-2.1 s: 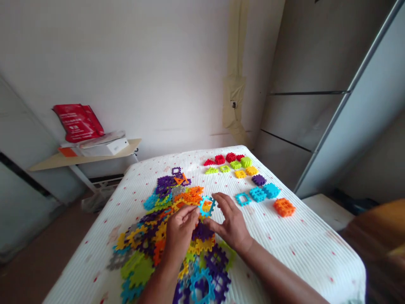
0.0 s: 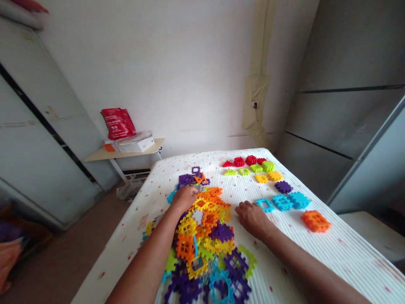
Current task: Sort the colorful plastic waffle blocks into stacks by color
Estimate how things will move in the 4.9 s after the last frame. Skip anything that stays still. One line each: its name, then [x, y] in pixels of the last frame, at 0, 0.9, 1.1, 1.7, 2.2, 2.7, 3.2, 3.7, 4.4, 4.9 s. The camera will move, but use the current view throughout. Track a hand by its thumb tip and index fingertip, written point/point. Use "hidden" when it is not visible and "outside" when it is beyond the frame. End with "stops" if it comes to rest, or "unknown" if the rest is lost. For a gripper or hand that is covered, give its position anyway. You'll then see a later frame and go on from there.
orange window square block: hidden [194, 191] [196, 193] [214, 209] [220, 215] [225, 217] [249, 220] [317, 216] stops
left hand: [198, 195]/[199, 194] [185, 188]/[189, 183] [188, 193]/[190, 190] [202, 210]/[207, 210] [210, 213]/[214, 213] [212, 213]/[218, 212] [204, 211]/[208, 209] [205, 211]/[208, 209] [203, 209]/[207, 208] [198, 206]/[204, 205]
right hand: [241, 214]/[240, 217] [240, 213]/[238, 215] [239, 213]/[238, 216] [238, 209]/[235, 209] [219, 232]/[215, 207] [225, 233]/[220, 209] [252, 233]/[243, 213] [330, 227]/[310, 209] [326, 226]/[304, 210] [291, 225]/[278, 211]

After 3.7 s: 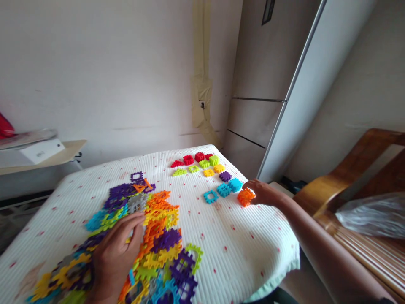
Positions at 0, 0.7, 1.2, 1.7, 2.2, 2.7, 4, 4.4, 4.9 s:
orange square frame block: hidden hidden hidden hidden hidden [147, 189] [226, 207] [230, 206] [231, 206]
left hand: [140, 226]/[145, 222] [138, 225]/[144, 221] [134, 222]/[142, 217] [140, 217]/[150, 211] [147, 207]/[154, 206] [146, 201]/[151, 202] [161, 234]/[152, 220] [152, 236]/[147, 226] [146, 209]/[152, 205]
right hand: [253, 200]/[242, 190] [251, 201]/[239, 193] [229, 209]/[219, 200] [195, 220]/[198, 226] [195, 219]/[198, 225] [196, 219]/[198, 225] [228, 213]/[220, 207] [233, 206]/[226, 206] [225, 210]/[220, 214]

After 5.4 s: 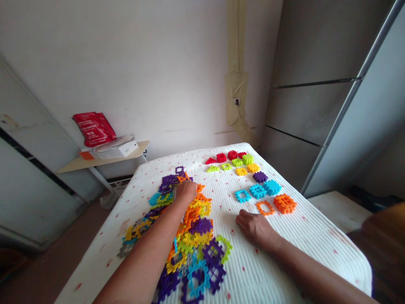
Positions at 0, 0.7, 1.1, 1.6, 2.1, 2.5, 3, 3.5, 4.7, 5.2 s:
orange square frame block: [199, 188] [220, 203] [226, 211] [229, 211] [226, 212] [242, 214] [264, 208] stops
purple solid square block: [202, 225] [202, 225] [202, 225] [202, 225] [202, 225] [202, 225] [202, 225] [205, 226] [197, 198] [198, 203]
left hand: [199, 189]/[196, 185] [214, 203]/[214, 206] [221, 213]/[220, 216] [220, 211]/[222, 216] [221, 211]/[219, 220] [225, 217]/[224, 221] [208, 219]/[207, 220] [199, 232]/[204, 232] [192, 206]/[192, 206] [194, 215]/[198, 213]
right hand: [239, 222]/[242, 228] [230, 214]/[226, 198] [228, 221]/[222, 200] [230, 225]/[230, 206] [229, 227]/[229, 198] [245, 224]/[236, 208] [270, 211]/[261, 205] [268, 214]/[261, 206] [229, 214]/[232, 222] [205, 216]/[204, 195]

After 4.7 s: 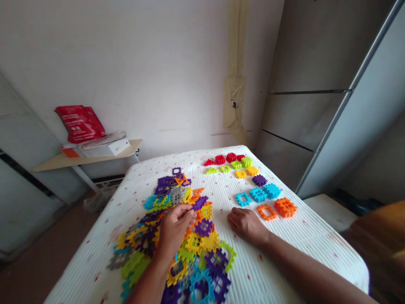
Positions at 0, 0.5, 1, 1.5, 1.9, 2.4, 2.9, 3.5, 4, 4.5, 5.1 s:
purple solid square block: [200, 203] [202, 208] [209, 213] [242, 188] [258, 176] stops
purple window square block: [204, 227] [204, 227] [204, 227] [204, 227] [204, 227] [204, 227] [206, 226] [203, 217] [201, 213] [207, 217] [245, 179]
left hand: [194, 211]/[193, 210] [197, 220]/[201, 218] [203, 227]/[209, 223] [198, 222]/[203, 220] [196, 221]/[203, 220] [203, 225]/[206, 226] [201, 232]/[204, 234] [195, 219]/[199, 219] [192, 216]/[196, 214] [199, 224]/[207, 221] [198, 222]/[204, 220]
right hand: [230, 219]/[233, 226] [208, 222]/[206, 198] [212, 226]/[205, 209] unknown

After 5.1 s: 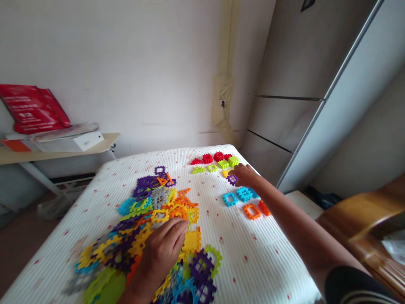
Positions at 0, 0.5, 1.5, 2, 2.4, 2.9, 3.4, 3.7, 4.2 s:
purple window square block: [201, 267] [201, 267] [202, 270] [197, 231] [190, 221] [184, 224] [185, 224] [230, 181] [231, 183]
left hand: [183, 228]/[189, 225] [183, 229]/[189, 225] [181, 228]/[187, 227] [182, 229]/[190, 224] [179, 224]/[180, 231] [177, 223]/[174, 236] [176, 223]/[176, 229] [173, 221]/[175, 224] [173, 222]/[175, 225]
right hand: [236, 185]/[229, 175] [238, 188]/[231, 181] [211, 282]/[200, 263] [202, 233]/[199, 231] [197, 223]/[199, 217] [188, 236]/[186, 210] [190, 231]/[183, 212] [232, 187]/[226, 179] [236, 188]/[231, 181]

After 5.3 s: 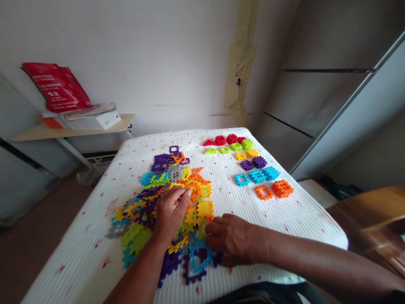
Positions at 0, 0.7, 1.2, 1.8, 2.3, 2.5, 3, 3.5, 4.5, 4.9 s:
purple window square block: [215, 256] [206, 197] [200, 191] [229, 174] [243, 165] [247, 162] [245, 162] [246, 164] [246, 164] hidden
purple square frame block: [195, 268] [195, 268] [195, 268] [195, 268] [195, 268] [195, 268] [195, 268] [195, 268] [200, 228] [231, 164]
right hand: [220, 263]/[213, 247] [209, 201]/[207, 199] [199, 198]/[196, 191] [189, 204]/[186, 185] unknown

